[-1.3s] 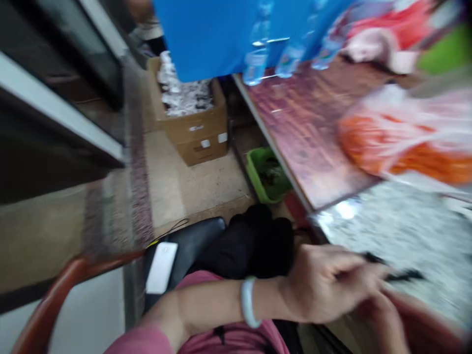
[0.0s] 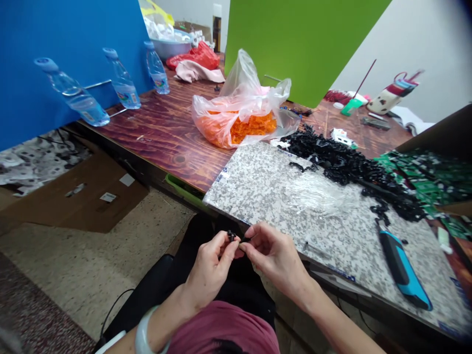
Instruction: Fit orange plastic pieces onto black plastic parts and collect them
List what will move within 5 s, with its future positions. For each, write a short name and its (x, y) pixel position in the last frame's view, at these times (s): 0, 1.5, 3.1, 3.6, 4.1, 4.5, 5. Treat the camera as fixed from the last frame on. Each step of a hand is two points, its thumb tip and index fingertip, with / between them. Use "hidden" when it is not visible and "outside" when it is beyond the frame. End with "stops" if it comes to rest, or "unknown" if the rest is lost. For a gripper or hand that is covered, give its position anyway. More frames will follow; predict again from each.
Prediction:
black plastic part: (236, 238) (242, 263) (218, 272) (220, 268) (216, 270) (198, 251) (150, 248)
white power bank: (111, 344) (111, 344) (111, 344) (111, 344) (112, 340) (114, 338) (157, 277)
left hand: (239, 242)/(241, 249) (243, 267)/(238, 283) (224, 282)/(219, 300) (141, 288)/(146, 286) unknown
right hand: (242, 245)/(246, 242) (243, 276)/(251, 279) unknown

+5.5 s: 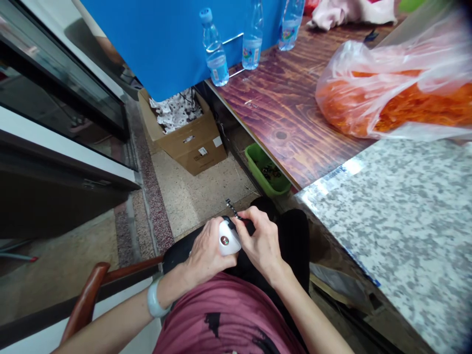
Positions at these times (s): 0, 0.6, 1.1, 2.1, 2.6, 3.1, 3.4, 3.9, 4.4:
black plastic part: (232, 207) (270, 227) (276, 238) (273, 290) (271, 279) (278, 295) (296, 291) (353, 317) (390, 333)
white power bank: (228, 239) (188, 248) (180, 266) (180, 259) stops
left hand: (231, 251)/(228, 228) (196, 233)/(192, 229) (186, 247)/(182, 244) (277, 310)/(272, 316) (276, 292)/(272, 305) (279, 278)/(282, 301) (293, 270)/(294, 296) (356, 291)/(350, 322) (401, 342)/outside
right hand: (238, 219)/(237, 221) (272, 241)/(276, 237) (277, 253)/(281, 248) unknown

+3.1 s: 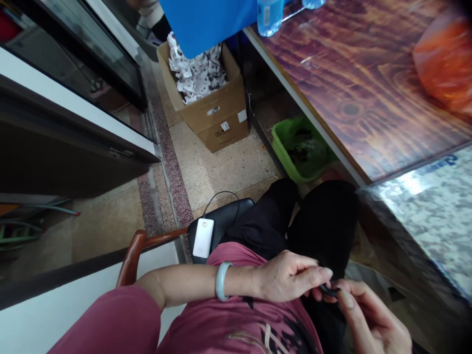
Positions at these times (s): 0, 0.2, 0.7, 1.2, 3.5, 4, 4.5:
black plastic part: (328, 289) (356, 292) (447, 339) outside hidden outside outside
left hand: (337, 276)/(334, 296) (366, 274)/(352, 296) (465, 316)/(434, 340) outside unknown
right hand: (339, 294)/(336, 293) (379, 300)/(354, 291) outside/(448, 353) outside unknown

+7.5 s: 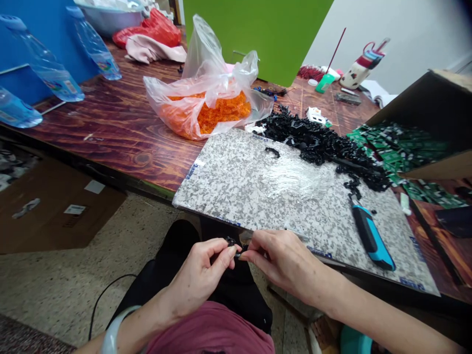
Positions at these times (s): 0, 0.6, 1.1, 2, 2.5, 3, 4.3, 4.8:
black plastic part: (234, 246) (230, 239) (227, 238) (225, 243) (226, 243) (229, 243) (236, 227) (237, 229)
left hand: (237, 246)/(232, 272) (234, 242)/(231, 262) (227, 241)/(227, 256) (227, 247)/(223, 267) (229, 243)/(225, 263) (230, 245)/(235, 260) (235, 231)/(246, 234) (235, 233)/(244, 245)
right hand: (245, 254)/(257, 260) (242, 248)/(251, 255) (235, 245)/(237, 235) (229, 252)/(236, 247) (229, 250)/(235, 247) (234, 249)/(234, 246) (245, 244)/(239, 247) (242, 245)/(239, 254)

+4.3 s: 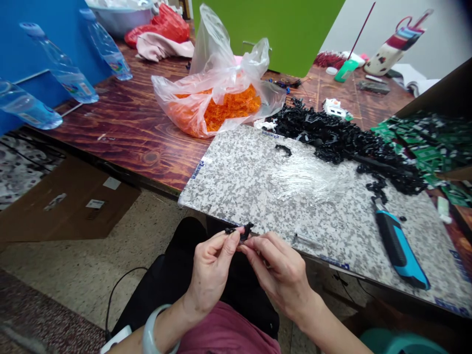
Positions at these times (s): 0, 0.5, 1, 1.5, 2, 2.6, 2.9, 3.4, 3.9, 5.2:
black plastic part: (240, 231) (242, 233) (240, 234) (242, 248) (235, 254) (232, 251) (230, 238) (240, 242) (239, 225) hidden
left hand: (240, 236)/(251, 239) (240, 237)/(249, 251) (239, 236)/(246, 248) (239, 251)/(238, 273) (235, 247)/(241, 258) (230, 244)/(237, 253) (231, 242)/(241, 243) (239, 249)/(242, 264) (241, 234)/(241, 251) unknown
right hand: (250, 250)/(244, 254) (247, 251)/(243, 261) (251, 247)/(251, 245) (253, 255)/(250, 254) (243, 260)/(251, 251) (241, 256)/(240, 257) (234, 254)/(237, 253) (245, 245)/(243, 247) (246, 226)/(247, 237) (232, 108)/(235, 109)

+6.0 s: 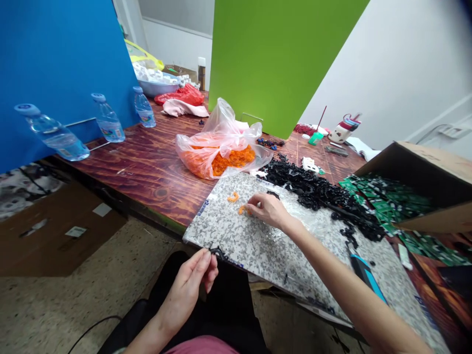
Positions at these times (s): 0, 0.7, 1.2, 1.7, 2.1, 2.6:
black plastic part: (218, 254) (217, 259) (227, 264) (217, 258) (219, 264) (222, 265)
curved orange plastic piece: (243, 208) (241, 224) (240, 223) (237, 233) (223, 260) (223, 261)
left hand: (214, 252)/(217, 270) (215, 260)/(219, 278) (219, 264)/(223, 283) (218, 265)/(225, 274) (225, 271)/(229, 278) (225, 269)/(229, 282)
right hand: (247, 205)/(250, 208) (225, 252)/(227, 254) (241, 223)/(236, 224) (243, 231)/(243, 234) (233, 261)/(231, 263) (234, 264)/(232, 265)

